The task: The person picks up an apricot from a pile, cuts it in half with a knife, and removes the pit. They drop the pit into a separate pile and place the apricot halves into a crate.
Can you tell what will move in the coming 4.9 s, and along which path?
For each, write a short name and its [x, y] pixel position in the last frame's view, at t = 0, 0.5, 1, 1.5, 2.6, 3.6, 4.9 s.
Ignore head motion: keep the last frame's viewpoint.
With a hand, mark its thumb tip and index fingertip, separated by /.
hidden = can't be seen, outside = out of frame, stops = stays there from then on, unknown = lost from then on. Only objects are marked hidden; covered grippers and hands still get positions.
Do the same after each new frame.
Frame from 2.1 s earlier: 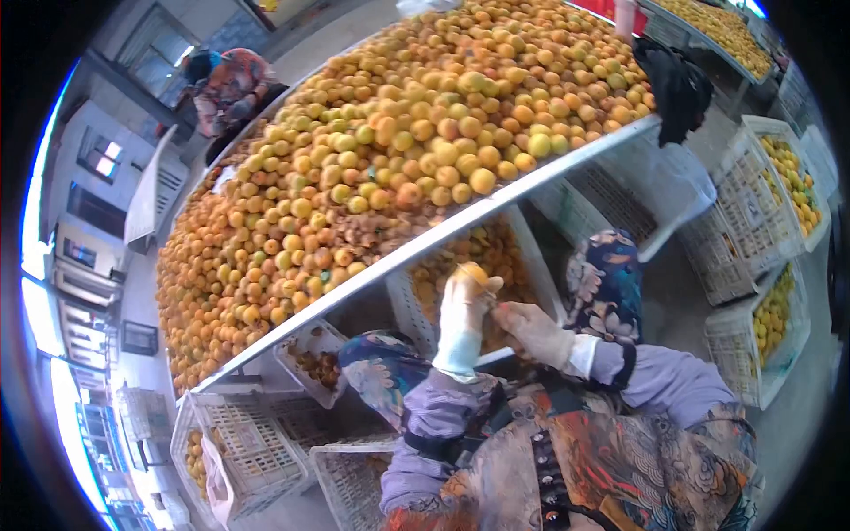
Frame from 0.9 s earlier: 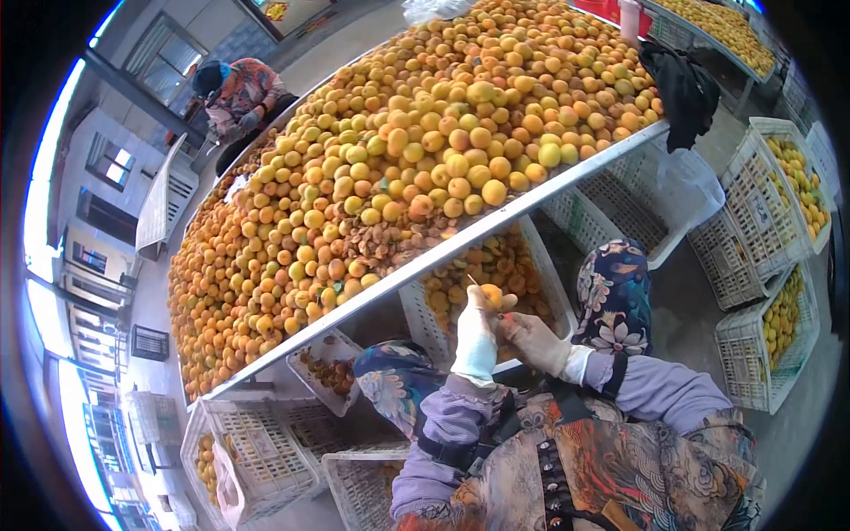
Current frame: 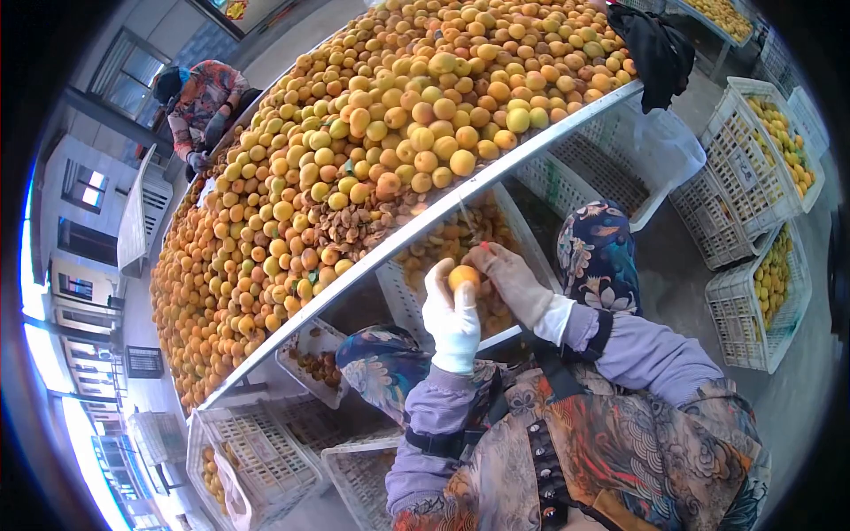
red-handled knife: [478, 239] [458, 235] [484, 240] [490, 213] [520, 221] [543, 151] [511, 158]
apricot: [464, 279] [455, 286] [448, 292] [461, 308] [495, 309] [311, 214] hidden
left hand: [462, 280]/[452, 264] [450, 268]/[459, 270] [419, 282]/[459, 281] [428, 290]/[475, 296] [469, 285]/[500, 311] [324, 199]/[331, 206] [402, 128]/[387, 107]
right hand: [475, 249]/[473, 264] [456, 250]/[461, 257] [473, 246]/[470, 255] [475, 226]/[473, 246] [502, 220]/[517, 247] [524, 144]/[534, 174] [506, 165]/[501, 179]

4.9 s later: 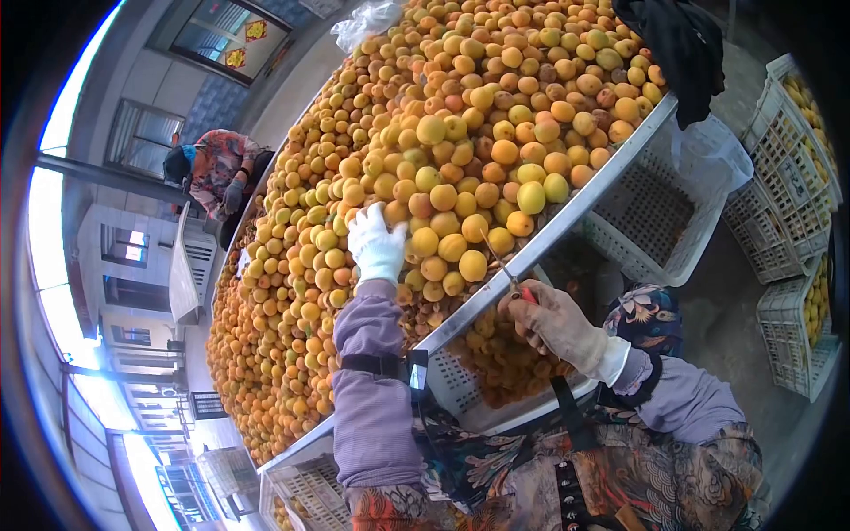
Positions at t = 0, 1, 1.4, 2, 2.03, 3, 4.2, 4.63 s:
red-handled knife: [518, 284] [481, 419] [478, 424] [477, 429] [478, 428] [483, 430] [484, 414] [483, 420]
apricot: hidden [449, 414] [450, 413] [447, 413] [448, 413] [460, 408] [480, 395] [477, 402]
left hand: [402, 226]/[380, 205] [425, 429]/[446, 385] [426, 424]/[451, 392] [450, 434]/[447, 386] [452, 432]/[447, 387] [453, 421]/[467, 389] [454, 402]/[488, 386] [468, 408]/[479, 391]
right hand: [510, 302]/[509, 308] [482, 428]/[495, 440] [484, 432]/[496, 449] [476, 431]/[492, 452] [477, 429]/[492, 451] [483, 428]/[493, 453] [491, 418]/[497, 437] [491, 426]/[501, 445]

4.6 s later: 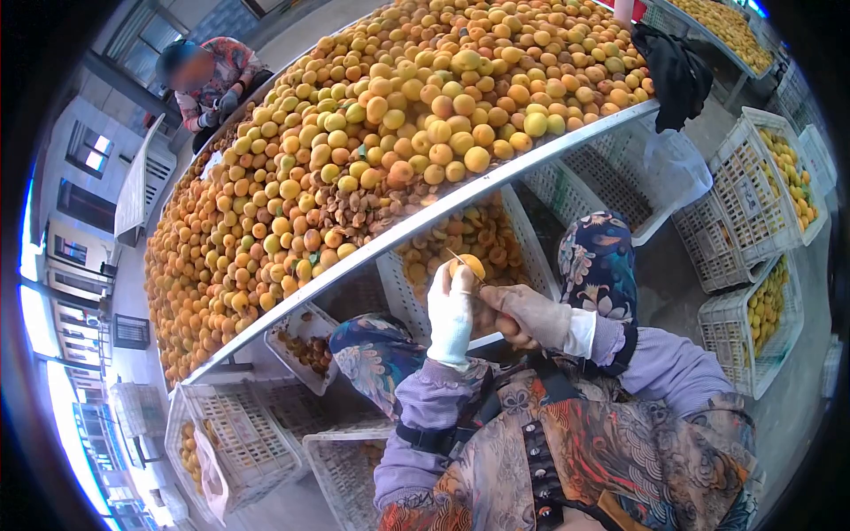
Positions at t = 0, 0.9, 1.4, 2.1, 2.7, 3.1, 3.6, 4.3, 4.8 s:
red-handled knife: [477, 281] [470, 282] [464, 259] [453, 265] [497, 229] [523, 207] [507, 230] [530, 216] [527, 194]
apricot: [467, 269] [455, 271] [463, 280] [448, 295] [456, 297] [481, 307] [500, 319] [512, 317] [484, 289]
left hand: [462, 268]/[468, 263] [433, 269]/[468, 267] [439, 275]/[462, 279] [415, 284]/[454, 283] [422, 281]/[473, 283] [450, 284]/[499, 299] [482, 290]/[516, 302] [490, 287]/[529, 320] [460, 273]/[489, 274]
right hand: [486, 285]/[489, 318] [486, 290]/[486, 324] [455, 292]/[465, 270] [452, 287]/[447, 274] [480, 247]/[484, 253] [508, 217]/[496, 245] [480, 255]/[489, 273] [523, 212]/[525, 247] [513, 188]/[504, 218]

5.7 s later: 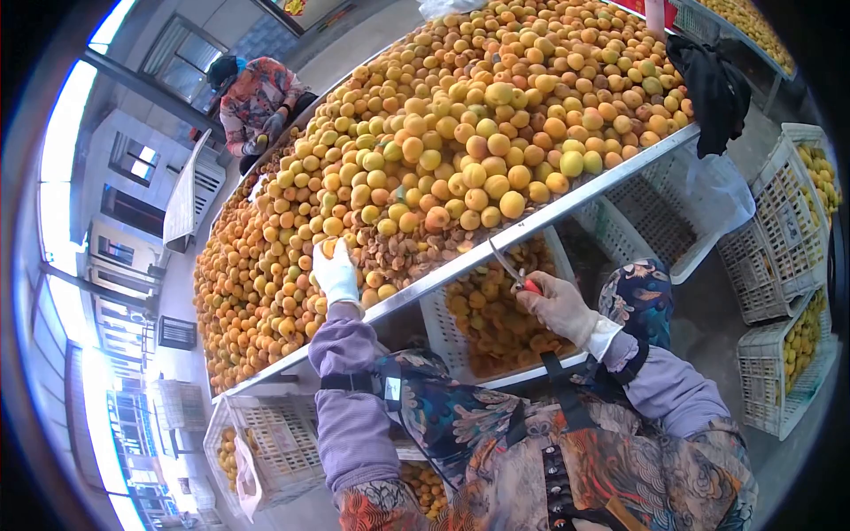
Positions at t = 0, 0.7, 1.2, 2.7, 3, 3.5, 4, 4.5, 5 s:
red-handled knife: [521, 279] [550, 258] [549, 256] [507, 347] [508, 352] [505, 348] [506, 340] stops
apricot: [474, 175] [474, 173] [468, 206] [475, 333] [476, 338] [477, 331] [487, 324] [493, 319] [494, 318]
left hand: [344, 239]/[337, 237] [481, 182]/[461, 159] [464, 212]/[462, 186] [451, 350]/[471, 310] [451, 355]/[475, 310] [465, 351]/[481, 308] [476, 336]/[494, 307] [479, 328]/[500, 309] [478, 319]/[500, 310]
right hand: [518, 293]/[520, 293] [546, 269]/[542, 270] [552, 266]/[539, 274] [513, 355]/[507, 374] [513, 361]/[509, 380] [510, 356]/[504, 380] [512, 347]/[506, 378] [512, 341]/[509, 369] [513, 340]/[512, 370]

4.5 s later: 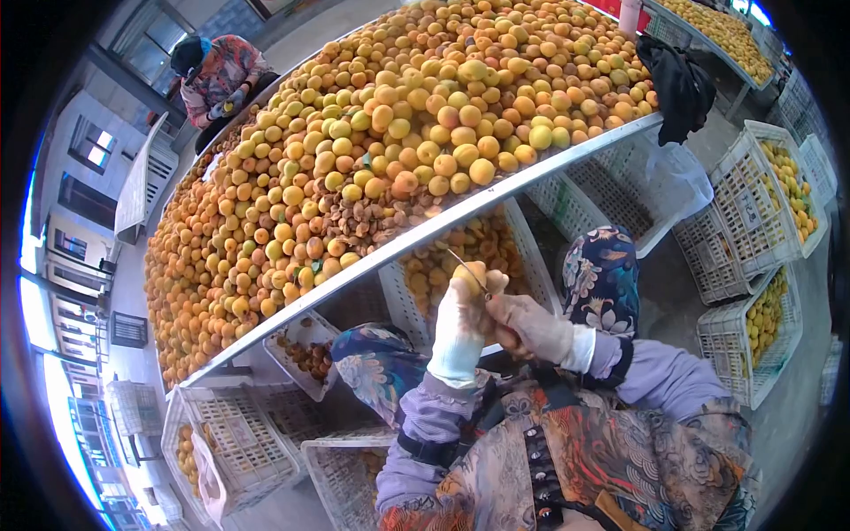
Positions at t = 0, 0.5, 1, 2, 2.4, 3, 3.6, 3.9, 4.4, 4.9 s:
red-handled knife: [486, 293] [487, 293] [487, 294] [502, 271] [524, 233] [531, 223] [523, 249] [543, 234] [529, 220] [558, 182]
apricot: [469, 277] [468, 279] [471, 275] [442, 299] [458, 299] [504, 320] [515, 331] [518, 327] [504, 308] [325, 229]
left hand: [458, 283]/[476, 267] [454, 277]/[474, 270] [460, 273]/[481, 269] [430, 294]/[450, 284] [432, 293]/[471, 279] [502, 305]/[512, 295] [494, 300]/[526, 316] [494, 296]/[526, 309] [496, 300]/[512, 299] [313, 207]/[332, 222]
right hand: [492, 298]/[489, 329] [493, 296]/[492, 330] [498, 292]/[492, 325] [507, 270]/[495, 306] [525, 235]/[507, 257] [514, 242]/[509, 268] [504, 265]/[504, 285] [531, 233]/[532, 265] [511, 219]/[512, 247] [541, 180]/[534, 203]

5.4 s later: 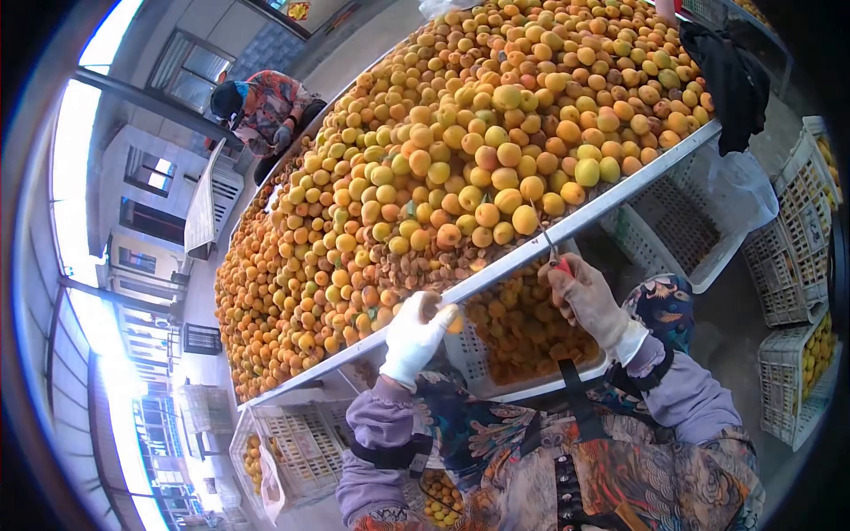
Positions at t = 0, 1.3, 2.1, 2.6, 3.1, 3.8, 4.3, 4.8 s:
red-handled knife: [555, 259] [526, 298] [511, 361] [511, 362] [509, 360] [515, 363] [512, 373] [515, 366]
apricot: hidden [462, 285] [486, 342] [488, 346] [497, 342] [504, 345] [497, 338] [481, 341]
left hand: [444, 304]/[431, 296] [437, 296]/[465, 277] [461, 349]/[489, 325] [467, 356]/[492, 326] [484, 348]/[505, 335] [489, 344]/[512, 334] [474, 351]/[512, 331] [461, 351]/[472, 329]
right hand: [552, 271]/[551, 277] [533, 305]/[521, 327] [517, 368]/[512, 388] [518, 365]/[511, 393] [518, 363]/[516, 391] [524, 363]/[514, 391] [522, 360]/[511, 392] [523, 348]/[508, 379]

